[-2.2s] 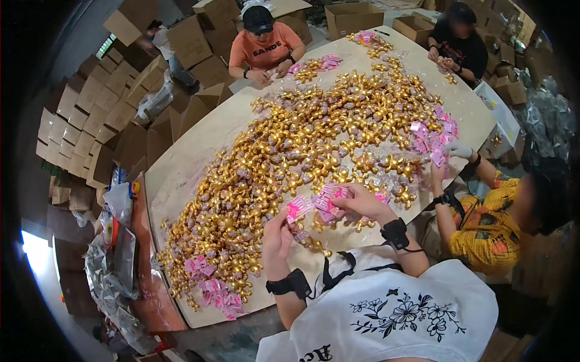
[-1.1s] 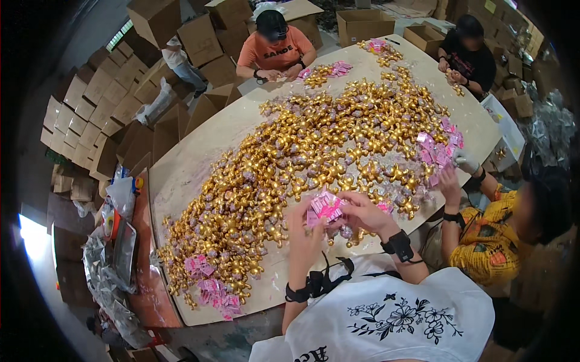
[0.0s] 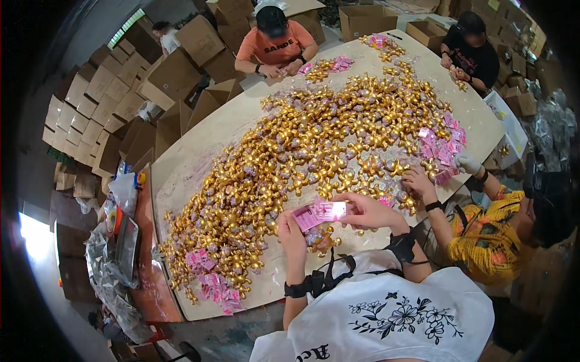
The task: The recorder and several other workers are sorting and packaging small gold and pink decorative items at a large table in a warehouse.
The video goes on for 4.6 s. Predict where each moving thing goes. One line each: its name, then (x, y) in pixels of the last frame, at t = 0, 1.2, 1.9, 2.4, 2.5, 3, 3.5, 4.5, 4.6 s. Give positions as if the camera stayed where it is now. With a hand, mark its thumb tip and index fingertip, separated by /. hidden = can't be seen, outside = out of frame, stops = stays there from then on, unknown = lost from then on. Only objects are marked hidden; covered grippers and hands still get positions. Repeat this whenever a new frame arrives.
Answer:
bunch of gold ornaments with pink tags: (320, 222) (324, 226) (324, 241) (333, 222) (335, 220) (348, 221) (350, 226) (337, 215) (337, 215)
left hand: (287, 214)/(297, 210) (294, 217)/(312, 214) (313, 229)/(324, 216) (306, 219)/(318, 221) (300, 217)/(317, 217) (282, 216)/(300, 219) (304, 227)/(293, 211) (320, 235)/(325, 222) (321, 236)/(325, 223)
right hand: (342, 216)/(334, 202) (341, 212)/(336, 220) (346, 228)/(327, 206) (353, 219)/(350, 215) (353, 216)/(345, 211) (368, 212)/(350, 209) (349, 208)/(339, 212) (332, 216)/(333, 196) (332, 215)/(334, 195)

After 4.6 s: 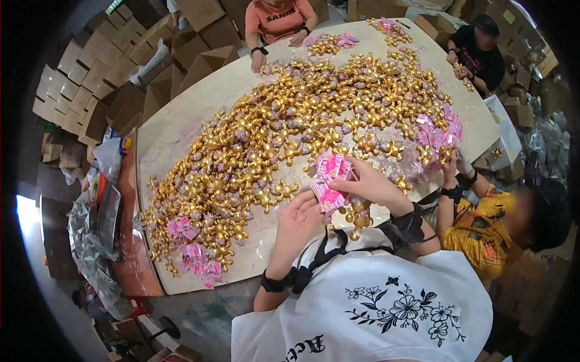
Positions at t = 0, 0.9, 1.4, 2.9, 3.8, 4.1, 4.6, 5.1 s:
bunch of gold ornaments with pink tags: (335, 186) (331, 175) (333, 177) (390, 191) (421, 70) (448, 72) (462, 76) (462, 76)
stack of pink tags: (375, 187) (375, 187) (375, 187) (375, 187) (375, 187) (375, 187) (375, 187) (363, 196)
left hand: (317, 206)/(322, 193) (325, 203)/(322, 191) (275, 174)/(295, 186) (317, 225)/(311, 188) (342, 148)/(337, 124) (337, 187)/(339, 169) (310, 233)/(300, 213) (333, 214)/(320, 198)
right hand: (331, 184)/(332, 165) (341, 176)/(335, 169) (368, 152)/(358, 171) (348, 225)/(339, 215) (435, 70)/(443, 66) (388, 149)/(387, 148) (383, 208)/(386, 205) (360, 191)/(358, 186)

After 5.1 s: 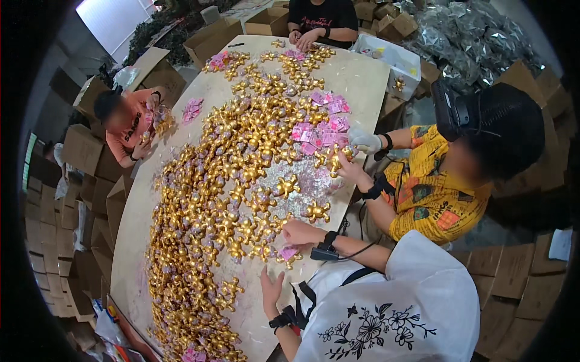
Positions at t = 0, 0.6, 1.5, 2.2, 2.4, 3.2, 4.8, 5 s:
stack of pink tags: (290, 250) (282, 254) (258, 282) (264, 270) (266, 279) (265, 281) (272, 273) (276, 273)
left hand: (283, 275)/(264, 267) (288, 268)/(266, 257) (241, 293)/(244, 283) (268, 280)/(263, 278) (270, 279)/(261, 275) (249, 280)/(250, 279) (288, 271)/(270, 259) (297, 270)/(290, 263)
right hand: (290, 240)/(286, 236) (277, 252)/(280, 249) (278, 282)/(269, 277) (266, 250)/(256, 247) (265, 272)/(253, 267) (275, 291)/(249, 270) (269, 283)/(266, 266) (281, 296)/(283, 289)

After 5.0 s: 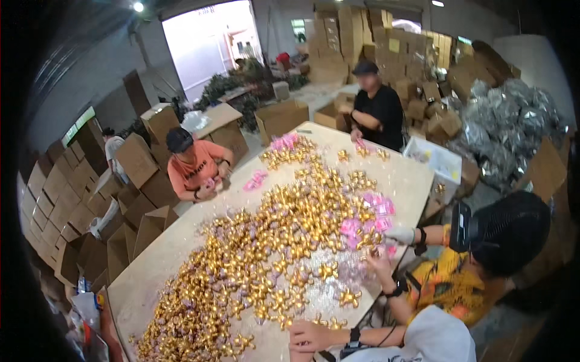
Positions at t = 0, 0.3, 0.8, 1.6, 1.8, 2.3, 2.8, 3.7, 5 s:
stack of pink tags: (299, 327) (306, 328) (318, 328) (283, 350) (271, 348) (266, 345) (255, 332) (274, 336) hidden
gold bear-shaped ornament: hidden hidden hidden hidden hidden hidden hidden (247, 349) outside
left hand: (311, 337)/(307, 329) (328, 335)/(328, 338) (323, 335)/(323, 333) (282, 349)/(287, 351) (272, 349)/(270, 349) (264, 347)/(258, 345) (253, 329)/(253, 333) (256, 350)/(245, 349) (278, 351)/(282, 358)
right hand: (294, 347)/(298, 343) (304, 326)/(311, 322) (306, 303)/(313, 307) (287, 355)/(288, 347) (277, 353)/(279, 345) (269, 352)/(263, 342) (258, 338)/(259, 333) (269, 331)/(277, 338) (300, 353)/(303, 349)

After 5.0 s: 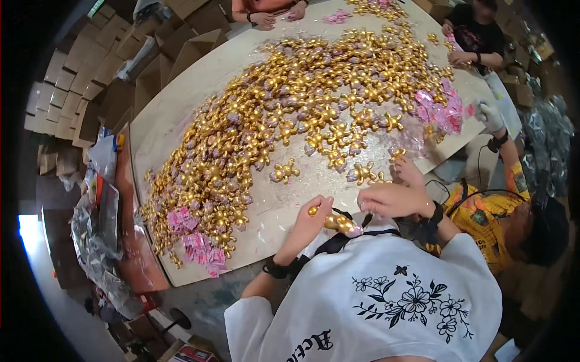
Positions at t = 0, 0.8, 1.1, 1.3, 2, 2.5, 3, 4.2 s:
stack of pink tags: hidden hidden hidden hidden (356, 222) (359, 214) hidden (315, 215)
gold bear-shaped ornament: (335, 222) (329, 221) (332, 223) (336, 225) (343, 224) (356, 174) (305, 202) hidden
left hand: (331, 202)/(331, 212) (331, 227)/(328, 216) (335, 229)/(331, 220) (339, 232)/(334, 222) (348, 231)/(334, 221) (307, 206)/(296, 189) (230, 168)/(235, 172) (298, 176)/(295, 176)
right hand: (362, 207)/(363, 205) (342, 219)/(344, 217) (346, 220)/(347, 220) (350, 220)/(353, 223) (349, 221)/(357, 227) (340, 190)/(350, 205) (295, 245)/(295, 233) (293, 198)/(305, 216)

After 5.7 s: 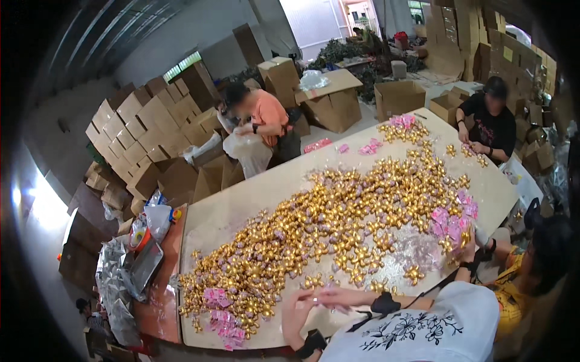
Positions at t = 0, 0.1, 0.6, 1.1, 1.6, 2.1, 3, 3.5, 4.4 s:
stack of pink tags: (328, 303) (328, 301) (374, 295) (411, 296) (384, 290) (367, 289) (365, 289) (365, 298) (377, 297)
gold bear-shaped ornament: (313, 288) (323, 283) (362, 279) (402, 272) hidden hidden hidden hidden hidden
gold bear-shaped ornament: (313, 281) (313, 281) (313, 281) (313, 281) (317, 285) (307, 292) (315, 295) (313, 302) (322, 309)
left hand: (317, 300)/(310, 292) (317, 303)/(307, 293) (318, 297)/(308, 292) (305, 288)/(299, 276) (321, 299)/(318, 291) (328, 300)/(321, 293) (318, 301)/(312, 294) (316, 306)/(313, 299) (326, 313)/(320, 307)
right hand: (320, 299)/(320, 306) (319, 301)/(321, 309) (378, 266)/(379, 280) (434, 265)/(429, 283) (409, 256)/(402, 278) (372, 261)/(372, 280) (365, 269)/(361, 271) (366, 270)/(365, 288) (369, 282)/(366, 284)

